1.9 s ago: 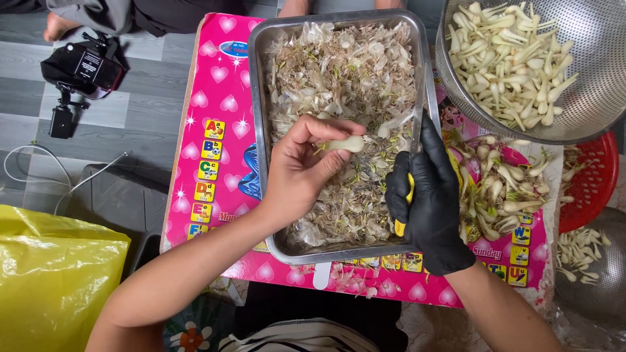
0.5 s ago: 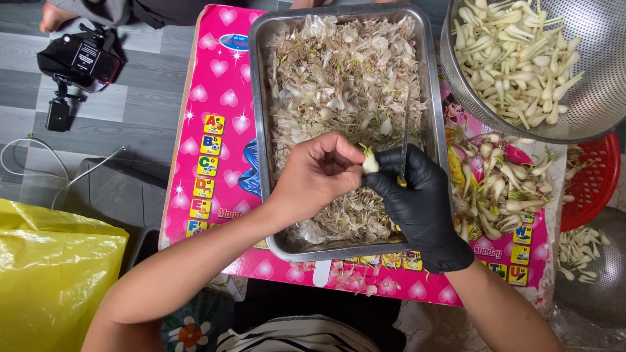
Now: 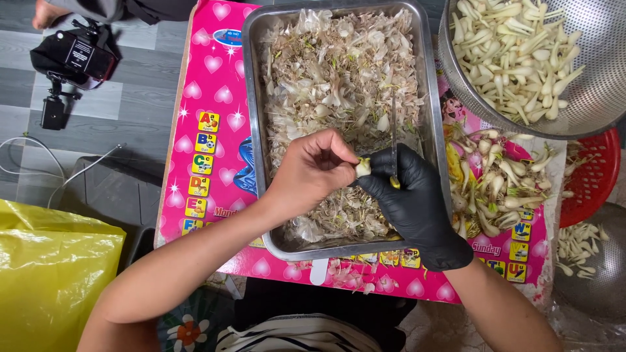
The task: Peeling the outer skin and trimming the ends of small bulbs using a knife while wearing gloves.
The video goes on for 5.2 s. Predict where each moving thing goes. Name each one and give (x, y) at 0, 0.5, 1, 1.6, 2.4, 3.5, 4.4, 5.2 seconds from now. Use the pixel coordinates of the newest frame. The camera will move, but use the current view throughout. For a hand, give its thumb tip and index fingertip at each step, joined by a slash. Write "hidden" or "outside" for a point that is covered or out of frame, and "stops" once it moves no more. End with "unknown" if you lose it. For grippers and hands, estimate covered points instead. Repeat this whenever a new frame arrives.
small white bulb with green shoots: (363, 167) (377, 157) (377, 166) (374, 151) (371, 159) (374, 163) (361, 168) (380, 153)
paring knife with yellow handle: (394, 156) (408, 153) (402, 155) (405, 153) (408, 153) (405, 152) (389, 162) (415, 153)
left hand: (355, 169)/(356, 158) (363, 166)/(362, 162) (359, 166)/(353, 163) (355, 169)/(353, 170) (366, 160)/(362, 156) (353, 140)/(367, 145) (349, 153)/(350, 155) (339, 135)/(342, 142)
right hand: (360, 169)/(368, 160) (374, 165)/(375, 156) (375, 172)/(366, 167) (383, 164)/(376, 151) (373, 159)/(374, 140) (380, 164)/(369, 139) (370, 175)/(362, 153) (387, 158)/(378, 140)

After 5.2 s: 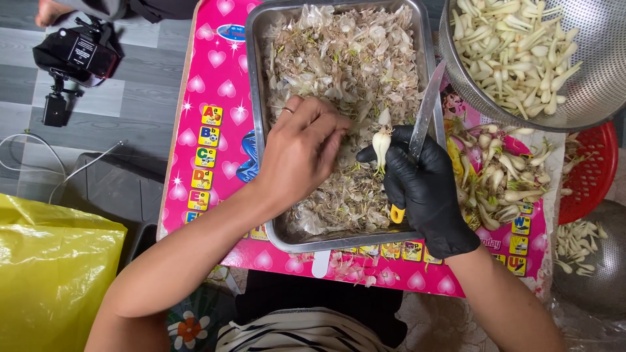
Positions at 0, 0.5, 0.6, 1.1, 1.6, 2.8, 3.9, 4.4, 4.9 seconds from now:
small white bulb with green shoots: (381, 146) (375, 153) (372, 150) (363, 140) (359, 139) (356, 145) (362, 141) (354, 133) (359, 135)
paring knife with yellow handle: (416, 145) (411, 148) (410, 148) (399, 157) (399, 152) (395, 153) (403, 153) (391, 155) (366, 167)
left hand: (342, 126)/(344, 133) (368, 153)/(369, 142) (367, 155)/(368, 147) (359, 147)/(359, 136) (365, 149)/(366, 148) (333, 109)/(328, 112) (312, 96)/(322, 95) (359, 146)/(361, 138) (355, 152)/(360, 152)
right hand: (389, 150)/(380, 133) (382, 155)/(377, 147) (385, 154)/(378, 149) (368, 159)/(368, 151) (376, 156)/(375, 159) (374, 159)/(375, 161) (387, 154)/(384, 159) (372, 159)/(373, 156) (368, 179)/(385, 122)

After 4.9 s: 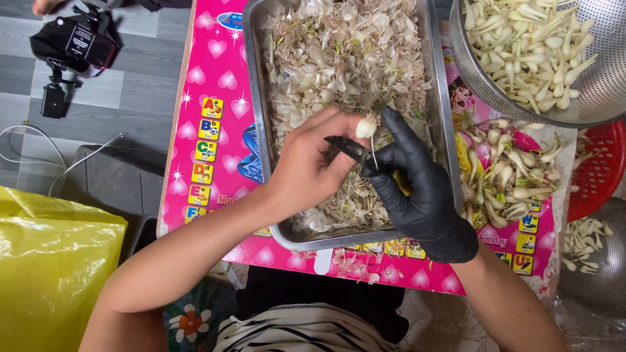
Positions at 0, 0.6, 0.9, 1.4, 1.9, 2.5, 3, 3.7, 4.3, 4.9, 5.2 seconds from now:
small white bulb with green shoots: (365, 128) (356, 141) (360, 136) (354, 138) (354, 135) (361, 145) (367, 150) (366, 142) (358, 142) (363, 151) (366, 155)
paring knife with yellow handle: (372, 161) (383, 153) (394, 145) (387, 148) (384, 149) (384, 150) (383, 152) (391, 162) (379, 158) stops
left hand: (361, 145)/(365, 146) (361, 144)/(369, 134) (361, 143)/(366, 141) (362, 146)/(348, 155) (360, 141)/(349, 160) (368, 154)/(353, 155) (372, 161)/(359, 157) (369, 149)/(365, 145) (365, 151)/(365, 133) (371, 162)/(366, 138) (371, 166)/(373, 140)
right hand: (374, 173)/(392, 114) (384, 165)/(380, 122) (394, 159)/(379, 122) (386, 165)/(373, 121) (386, 163)/(371, 122) (388, 162)/(373, 133) (388, 164)/(381, 149) (399, 161)/(381, 125) (385, 169)/(376, 124) (389, 174)/(379, 140) (386, 170)/(382, 146)

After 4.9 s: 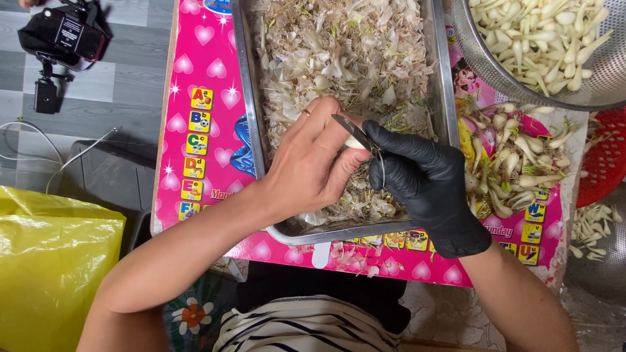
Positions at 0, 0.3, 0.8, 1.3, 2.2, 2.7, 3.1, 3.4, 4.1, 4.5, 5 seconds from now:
small white bulb with green shoots: (355, 143) (358, 147) (362, 146) (360, 150) (346, 127) (340, 124) (333, 136) (334, 142) (347, 152) (350, 128) (338, 124)
paring knife with yellow handle: (375, 149) (375, 150) (379, 148) (388, 153) (393, 156) (372, 149) (370, 146) (370, 146) (374, 145) (395, 123) (372, 151)
left hand: (363, 154)/(359, 128) (364, 158)/(367, 130) (369, 158)/(369, 133) (363, 161)/(366, 140) (356, 138)/(359, 119) (353, 133)/(357, 113) (353, 138)/(346, 133) (356, 138)/(333, 146) (366, 153)/(351, 149) (363, 137)/(362, 119) (352, 126)/(348, 119)
right hand: (385, 166)/(374, 130) (381, 161)/(377, 136) (387, 159)/(382, 137) (394, 163)/(387, 166) (396, 168)/(383, 108) (371, 166)/(374, 113) (370, 162)/(371, 121) (373, 163)/(375, 128) (378, 161)/(383, 140) (397, 140)/(416, 120) (375, 164)/(377, 106)

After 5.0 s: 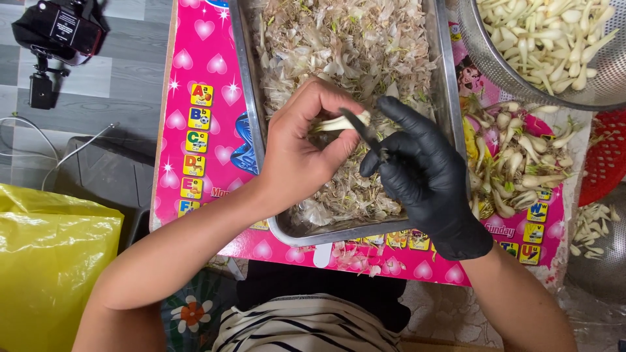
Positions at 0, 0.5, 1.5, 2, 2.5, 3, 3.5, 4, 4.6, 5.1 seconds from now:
small white bulb with green shoots: (344, 122) (345, 120) (343, 126) (340, 135) (350, 138) (347, 118) (346, 114) (346, 112) (347, 115) (350, 126)
paring knife with yellow handle: (379, 150) (399, 133) (374, 150) (373, 148) (376, 144) stops
left hand: (359, 124)/(355, 117) (357, 122)/(351, 111) (354, 130)/(349, 127) (357, 136)/(343, 139) (365, 137)/(353, 139) (358, 127)/(356, 110) (357, 122)/(360, 109) (352, 119)/(363, 105) (353, 125)/(368, 109) (359, 134)/(371, 121)
right hand: (381, 163)/(383, 103) (403, 143)/(398, 96) (374, 162)/(373, 125) (373, 162)/(375, 130) (383, 159)/(382, 134) (378, 160)/(377, 114) (377, 159)/(379, 114) (379, 158)/(377, 113) (379, 157)/(377, 121) (380, 155)/(383, 129)

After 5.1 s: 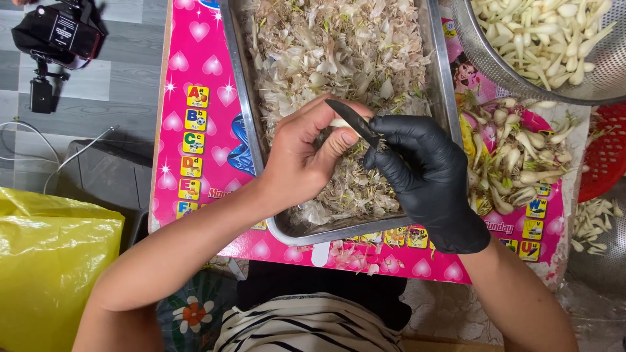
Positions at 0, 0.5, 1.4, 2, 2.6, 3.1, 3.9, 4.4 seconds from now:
small white bulb with green shoots: (345, 123) (362, 133) (349, 106) (351, 118) (346, 124) (342, 132) stops
paring knife with yellow handle: (375, 141) (392, 123) (381, 138) (370, 143) (370, 145) (370, 147) (366, 147) (405, 108)
left hand: (354, 131)/(366, 119) (368, 142)/(378, 123) (350, 118)/(356, 116) (345, 124)/(355, 122) (347, 131)/(351, 129) (350, 135)/(352, 136) (358, 148)/(361, 146) (351, 139)/(359, 124)
right hand: (376, 153)/(379, 126) (393, 137)/(403, 122) (389, 145)/(374, 107) (372, 157)/(370, 108) (373, 157)/(370, 113) (372, 157)/(374, 120) (372, 160)/(378, 144) (393, 129)/(395, 136)

